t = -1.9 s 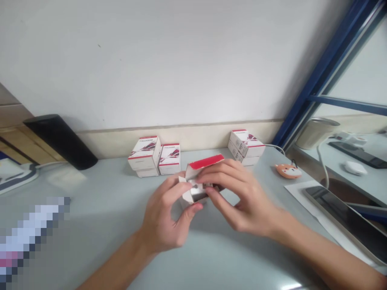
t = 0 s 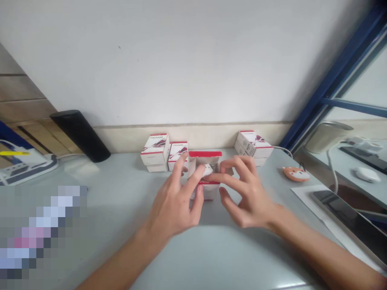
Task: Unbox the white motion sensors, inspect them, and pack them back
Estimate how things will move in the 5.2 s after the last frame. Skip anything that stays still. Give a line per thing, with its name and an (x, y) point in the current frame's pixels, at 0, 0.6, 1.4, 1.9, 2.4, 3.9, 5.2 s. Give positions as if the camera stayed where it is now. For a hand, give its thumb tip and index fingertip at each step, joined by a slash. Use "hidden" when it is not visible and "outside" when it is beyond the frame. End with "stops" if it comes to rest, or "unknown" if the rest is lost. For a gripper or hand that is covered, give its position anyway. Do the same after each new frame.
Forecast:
white plastic mounting bracket: (206, 171) (207, 165) (205, 173) (206, 171) (205, 172) (209, 183) (219, 187)
left hand: (197, 188)/(204, 168) (192, 184)/(201, 168) (188, 185)/(198, 162) (192, 186)/(201, 166) (193, 185)/(199, 162) (197, 191)/(209, 179) (196, 196)/(214, 186)
right hand: (227, 192)/(210, 182) (224, 183)/(215, 175) (222, 189)/(217, 184) (223, 184)/(217, 177) (223, 185)/(217, 181) (220, 189)/(224, 196) (223, 179)/(223, 181)

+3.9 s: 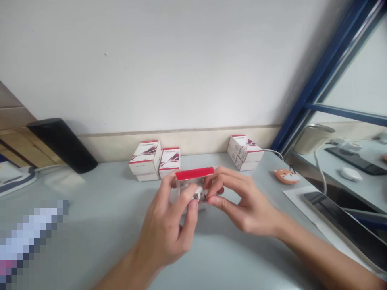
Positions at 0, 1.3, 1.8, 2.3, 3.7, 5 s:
white and red product box: (195, 188) (202, 189) (195, 186) (194, 187) (199, 196) (166, 156)
white plastic mounting bracket: (199, 193) (210, 197) (198, 191) (195, 179) hidden hidden
left hand: (188, 202)/(199, 189) (187, 207)/(204, 196) (184, 197)/(198, 186) (185, 185)/(189, 178) (189, 191)/(190, 184) (147, 166)/(136, 151)
right hand: (210, 199)/(214, 207) (213, 188)/(213, 190) (211, 196)/(202, 189) (214, 176)/(214, 165) (207, 195)/(210, 192) (166, 167)/(158, 156)

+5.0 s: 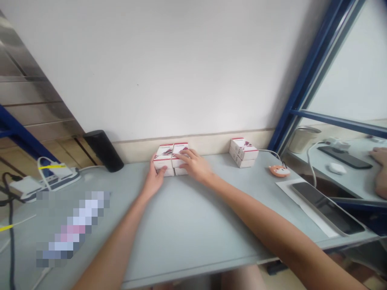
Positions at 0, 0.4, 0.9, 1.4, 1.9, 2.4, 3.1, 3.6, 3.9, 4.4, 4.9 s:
white and red product box: (244, 148) (237, 147) (221, 149) (208, 170) (211, 171) (210, 171) (206, 167) (205, 171) (203, 170) (204, 166) (205, 167)
white plastic mounting bracket: hidden hidden hidden hidden hidden hidden (203, 173) (207, 168) (241, 152) stops
left hand: (165, 164)/(156, 153) (167, 164)/(157, 153) (196, 175)/(192, 163) (199, 183)/(195, 163) (204, 187)/(207, 171) (206, 187)/(208, 177) (196, 181)/(201, 161) (197, 180)/(204, 164) (197, 179)/(201, 165) (195, 178)/(202, 169) (200, 179)/(202, 163)
right hand: (180, 164)/(174, 156) (228, 149)/(227, 141) (226, 151)/(227, 144) (213, 170)/(210, 156) (209, 180)/(209, 158) (224, 154)/(216, 159) (221, 173)/(221, 177) (211, 169)/(209, 167) (242, 149)/(241, 149) (236, 154)/(229, 151) (212, 179)/(209, 177)

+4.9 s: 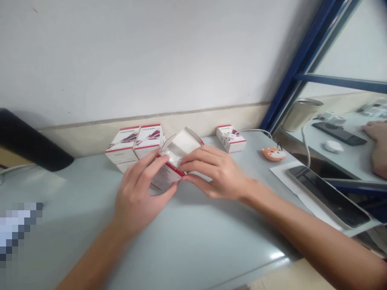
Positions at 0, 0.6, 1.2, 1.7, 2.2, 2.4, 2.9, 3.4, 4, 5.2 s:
white and red product box: (174, 164) (177, 169) (167, 172) (183, 165) (189, 158) (197, 156) (178, 159) stops
small clear screw packet: (182, 167) (233, 137) (230, 137) hidden hidden hidden hidden hidden hidden hidden
white motion sensor with antenna: hidden hidden hidden (193, 153) (242, 129) (236, 139) (194, 182) (176, 186) (177, 187) (189, 196)
translucent plastic bag: hidden hidden hidden (205, 150) (263, 117) (246, 131) (196, 141) (202, 133) (187, 144) (187, 144)
left hand: (172, 178)/(169, 158) (174, 181)/(172, 163) (164, 182)/(178, 171) (177, 178)/(177, 155) (186, 169)/(193, 149) (194, 168)/(206, 155) (185, 186)/(200, 186) (167, 177)/(189, 175) (167, 182)/(190, 176) (179, 181)/(199, 185)
right hand: (184, 181)/(180, 178) (238, 138)/(236, 138) (195, 169)/(188, 169) (210, 151)/(204, 151) (283, 97)/(266, 107) (264, 106)/(254, 117) (245, 107)/(241, 118) (217, 123)/(220, 128) (211, 137)/(210, 128) (240, 108)/(236, 118)

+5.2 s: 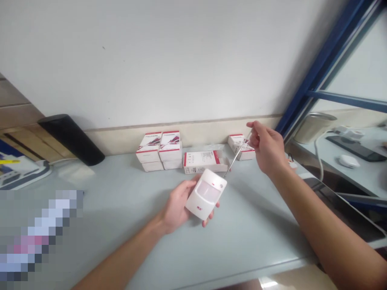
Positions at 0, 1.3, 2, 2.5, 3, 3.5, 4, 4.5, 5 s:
white motion sensor with antenna: (206, 194) (197, 200) (192, 200) (190, 196) (185, 191) (180, 185) stops
translucent plastic bag: (215, 150) (215, 150) (215, 150) (215, 150) (215, 150) (208, 148) (207, 143) (209, 149) (213, 157)
left hand: (197, 181)/(215, 186) (189, 190)/(208, 190) (183, 194)/(200, 187) (180, 190)/(197, 186) (177, 186)/(194, 180) (174, 181)/(188, 175) (172, 181)/(186, 175) stops
right hand: (253, 121)/(250, 129) (258, 125)/(259, 128) (245, 133)/(250, 137) (222, 159)/(228, 162) (209, 169)/(206, 171) (204, 146)/(206, 144) (209, 137)/(208, 138) (227, 141)/(221, 143) (231, 144)/(220, 146)

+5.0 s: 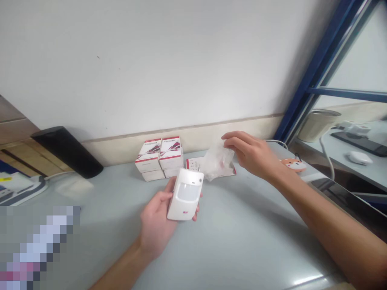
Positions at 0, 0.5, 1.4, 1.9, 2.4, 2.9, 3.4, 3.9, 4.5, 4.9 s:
white motion sensor with antenna: (186, 195) (189, 197) (188, 194) (189, 194) (186, 195) (184, 188) (188, 189) (188, 188) (194, 182) (195, 183)
translucent plastic bag: (217, 161) (211, 163) (202, 150) (185, 151) (188, 151) (195, 148) (203, 149) (212, 163) (204, 183) (203, 173)
left hand: (176, 193)/(190, 179) (178, 193)/(197, 185) (178, 193)/(185, 175) (179, 194)/(184, 174) (173, 195)/(185, 176) (178, 189)/(177, 170) (181, 186)/(182, 176) (180, 186)/(179, 175) (194, 194)/(187, 172) (192, 189)/(192, 178)
right hand: (235, 146)/(224, 149) (224, 151)/(218, 153) (208, 167)/(208, 170) (206, 169)/(206, 162) (200, 172)/(198, 175) (206, 175)/(201, 165) (201, 184)/(200, 186) (196, 178)/(194, 179) (207, 189)/(202, 184) unknown

